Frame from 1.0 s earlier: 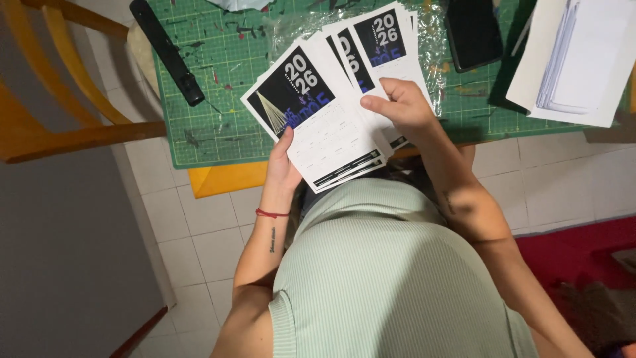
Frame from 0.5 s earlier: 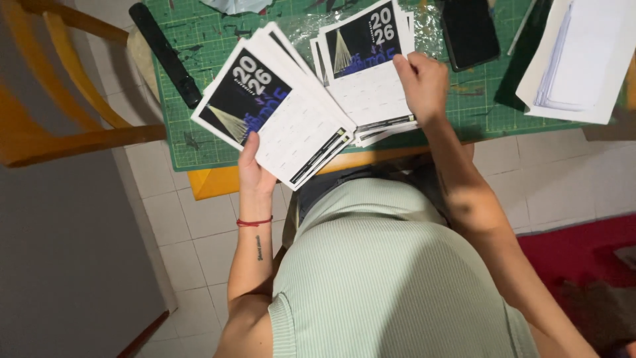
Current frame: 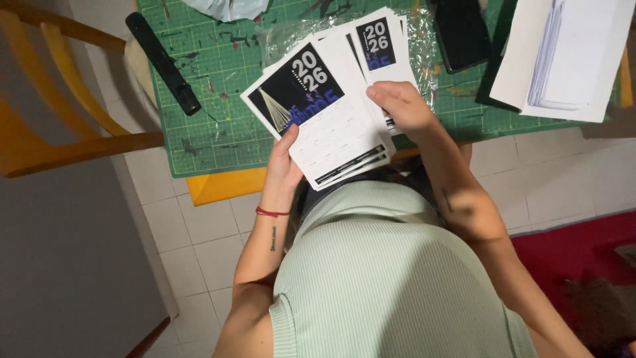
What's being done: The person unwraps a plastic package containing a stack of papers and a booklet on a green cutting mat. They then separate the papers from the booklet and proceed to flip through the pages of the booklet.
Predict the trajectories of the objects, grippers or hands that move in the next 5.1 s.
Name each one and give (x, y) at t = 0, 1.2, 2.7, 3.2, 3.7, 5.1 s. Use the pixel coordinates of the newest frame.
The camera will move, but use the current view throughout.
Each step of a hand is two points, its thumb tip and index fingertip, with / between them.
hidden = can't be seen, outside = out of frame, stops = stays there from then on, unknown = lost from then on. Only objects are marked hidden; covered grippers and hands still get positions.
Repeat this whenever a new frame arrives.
stack of 2026 calendar cards: (316, 111) (301, 114) (269, 118) (307, 117) (269, 118) (278, 115)
2026 calendar card: (350, 78) (372, 67) hidden hidden hidden hidden
2026 calendar card: hidden hidden (361, 73) (373, 66) hidden hidden
2026 calendar card: hidden hidden hidden (353, 83) (361, 71) hidden
left hand: (296, 126)/(309, 118) (287, 131)/(294, 118) (257, 140)/(268, 124) (289, 133)/(301, 121) (258, 136)/(260, 123) (267, 135)/(280, 123)
right hand: (371, 88)/(379, 107) (375, 78)/(367, 71) (397, 53)/(400, 58) (361, 98)/(363, 110) (377, 67)/(384, 61) (386, 69)/(386, 76)

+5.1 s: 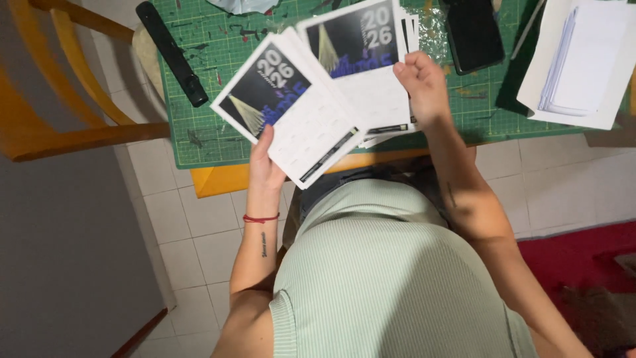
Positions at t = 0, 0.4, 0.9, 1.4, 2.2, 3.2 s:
stack of 2026 calendar cards: (286, 109) (286, 109) (331, 129) (293, 127) (322, 119) (307, 115)
2026 calendar card: (360, 70) (369, 74) (379, 48) hidden hidden hidden
2026 calendar card: hidden hidden (369, 99) (373, 71) (389, 63) hidden
2026 calendar card: hidden hidden hidden hidden (368, 89) (377, 71)
left hand: (274, 129)/(287, 117) (269, 128)/(282, 113) (311, 139)/(320, 133) (274, 143)/(292, 131) (304, 134)/(316, 128) (290, 132)/(302, 121)
right hand: (397, 66)/(396, 74) (389, 69)/(414, 42) (365, 109)/(358, 113) (398, 67)/(401, 72) (368, 96)/(364, 103) (382, 76)/(377, 75)

